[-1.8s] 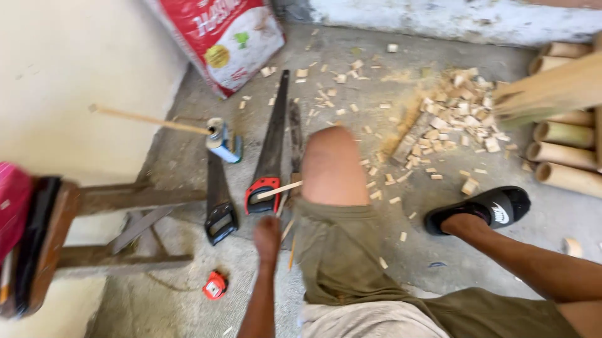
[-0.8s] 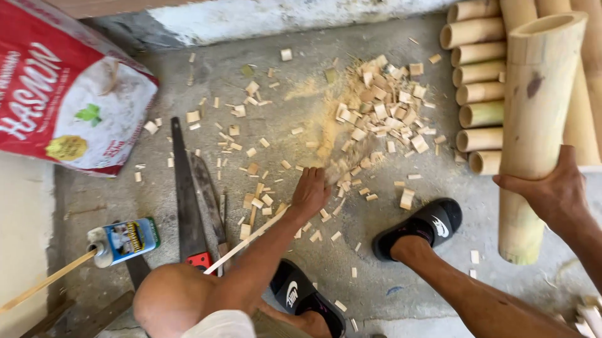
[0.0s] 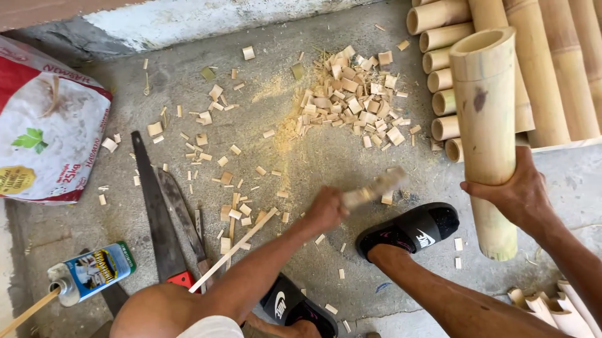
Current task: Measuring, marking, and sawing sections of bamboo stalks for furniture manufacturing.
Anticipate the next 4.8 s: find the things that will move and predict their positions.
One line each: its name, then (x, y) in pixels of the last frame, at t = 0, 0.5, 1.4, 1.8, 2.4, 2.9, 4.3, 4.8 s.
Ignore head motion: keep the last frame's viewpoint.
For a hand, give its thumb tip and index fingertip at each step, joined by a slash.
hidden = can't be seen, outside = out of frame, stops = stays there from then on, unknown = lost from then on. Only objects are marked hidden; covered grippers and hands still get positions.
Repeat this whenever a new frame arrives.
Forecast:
thick pale green bamboo tube: (489, 146) (483, 156) (459, 192) (463, 188) (447, 177) (396, 178) hidden (380, 143)
flat wooden block: (371, 191) (362, 174) (231, 178) (292, 102) (314, 156) stops
thin flat bamboo strip: (233, 250) (233, 250) (233, 250) (233, 250) (233, 250) (233, 250) (233, 250) (229, 226)
left hand: (348, 212)/(346, 204) (334, 186)/(334, 179) (259, 190)/(249, 197) (315, 130)/(301, 130) (322, 185)/(307, 182) (320, 189)/(304, 183) (123, 246)/(121, 244) (197, 281)/(196, 278)
right hand: (464, 188)/(507, 154) (464, 195)/(503, 160) (451, 218)/(476, 183) (455, 218)/(483, 184) (439, 202)/(455, 165) (377, 194)/(385, 165) unknown

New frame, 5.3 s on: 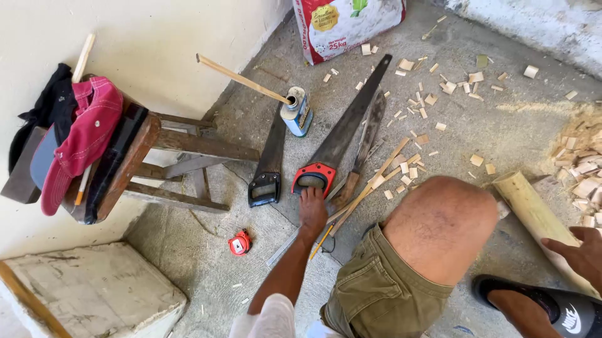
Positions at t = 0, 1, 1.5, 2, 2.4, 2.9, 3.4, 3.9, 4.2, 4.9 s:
thick pale green bamboo tube: (555, 239) (577, 256) (581, 259) (571, 248) (573, 245) (577, 244) (578, 246) (578, 243) (578, 242) (580, 247)
red-handled hand saw: (339, 136) (406, 97) (551, 142) (506, 163) (494, 180) (500, 185) (497, 188) (494, 191) (489, 193) (520, 179)
left hand: (322, 200)/(320, 190) (382, 184)/(363, 153) (458, 204)/(450, 165) (435, 216)/(437, 188) (438, 226)/(438, 203) (447, 225)/(446, 205) (444, 229)/(445, 210) (437, 234)/(437, 218) (434, 235)/(433, 221) (470, 220)/(467, 207)
right hand: (543, 237)/(579, 231) (564, 222)/(595, 210) (517, 226)/(547, 209) (511, 212)/(529, 192) (516, 208)/(532, 191) (510, 201)/(535, 189) (517, 176)/(534, 191) (520, 177)/(535, 191) stops

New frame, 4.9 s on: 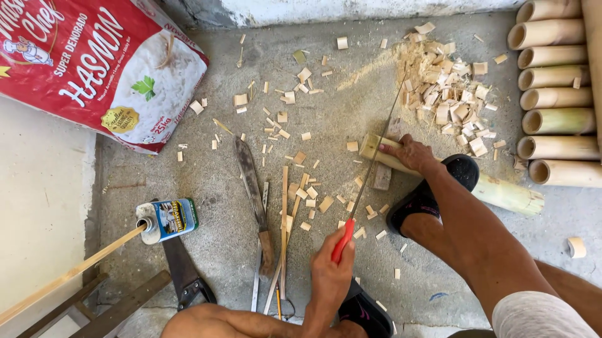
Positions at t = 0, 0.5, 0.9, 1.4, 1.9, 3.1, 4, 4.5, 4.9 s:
red-handled hand saw: (369, 169) (376, 151) (377, 147) (370, 156) (372, 153) (370, 152) (351, 206) stops
left hand: (352, 243)/(344, 228) (358, 220)/(352, 206) (363, 219)/(354, 203) (354, 224)/(348, 206) (354, 224)/(349, 208) (351, 213)/(345, 198) (324, 290)/(317, 271) stops
right hand: (380, 148)/(400, 144) (379, 151)/(400, 144) (399, 165)/(404, 146) (397, 165)/(403, 143) (396, 164)/(404, 143) (392, 162)/(400, 147) (398, 167)/(403, 145) stops

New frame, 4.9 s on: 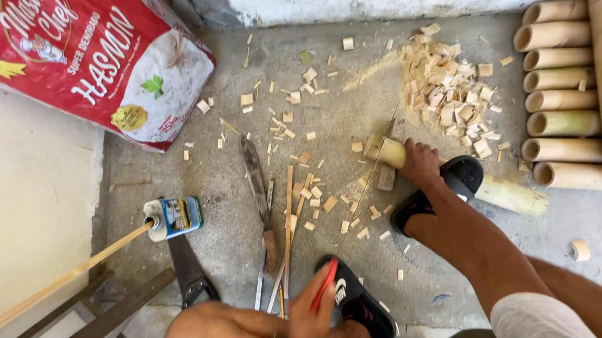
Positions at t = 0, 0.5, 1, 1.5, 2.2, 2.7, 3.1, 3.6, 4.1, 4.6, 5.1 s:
red-handled hand saw: (357, 207) (371, 161) (356, 203) (352, 198) (369, 157) (352, 203) (351, 209) (370, 157) (369, 162) (369, 168) (360, 190)
left hand: (330, 288)/(325, 269) (357, 215)/(351, 199) (329, 288)/(321, 268) (322, 279)/(317, 261) (351, 219)/(346, 203) (326, 282)/(320, 264) (328, 283)/(322, 265) (353, 221)/(347, 207) (349, 230)/(343, 216) (351, 226)/(346, 211) (339, 262)/(333, 244)

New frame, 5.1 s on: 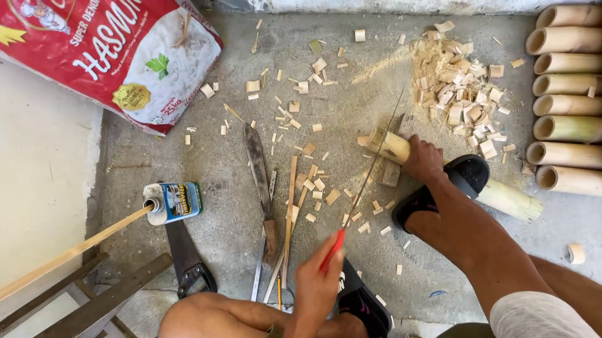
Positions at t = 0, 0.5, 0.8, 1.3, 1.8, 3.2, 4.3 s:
red-handled hand saw: (365, 181) (357, 198) (376, 153) (372, 165) (372, 167) (350, 175) (358, 196)
left hand: (341, 253)/(335, 234) (331, 277)/(324, 259) (355, 223)/(349, 207) (352, 232)/(344, 216) (349, 236)/(344, 220) (322, 256)/(313, 239) (330, 278)/(323, 261)

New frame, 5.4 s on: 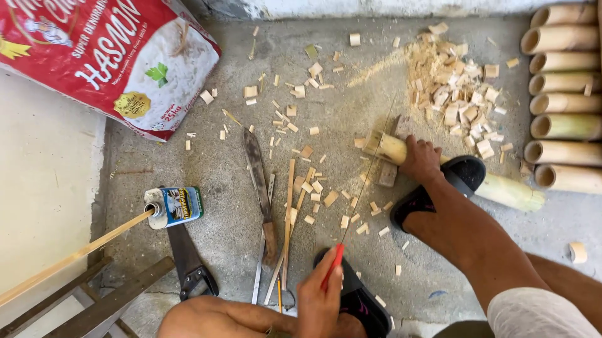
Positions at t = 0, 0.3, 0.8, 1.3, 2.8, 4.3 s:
red-handled hand saw: (360, 192) (370, 169) (352, 215) (351, 213) (338, 176) (358, 188)
left hand: (338, 270)/(332, 252) (349, 233)/(343, 218) (325, 293)/(320, 274) (329, 286)/(324, 266) (314, 256)/(309, 239) (326, 258)/(321, 242)
right hand: (403, 171)/(409, 147) (400, 172)/(409, 147) (402, 171)/(410, 147) (401, 173)/(410, 149) (394, 169)/(391, 135) (412, 168)/(407, 143)

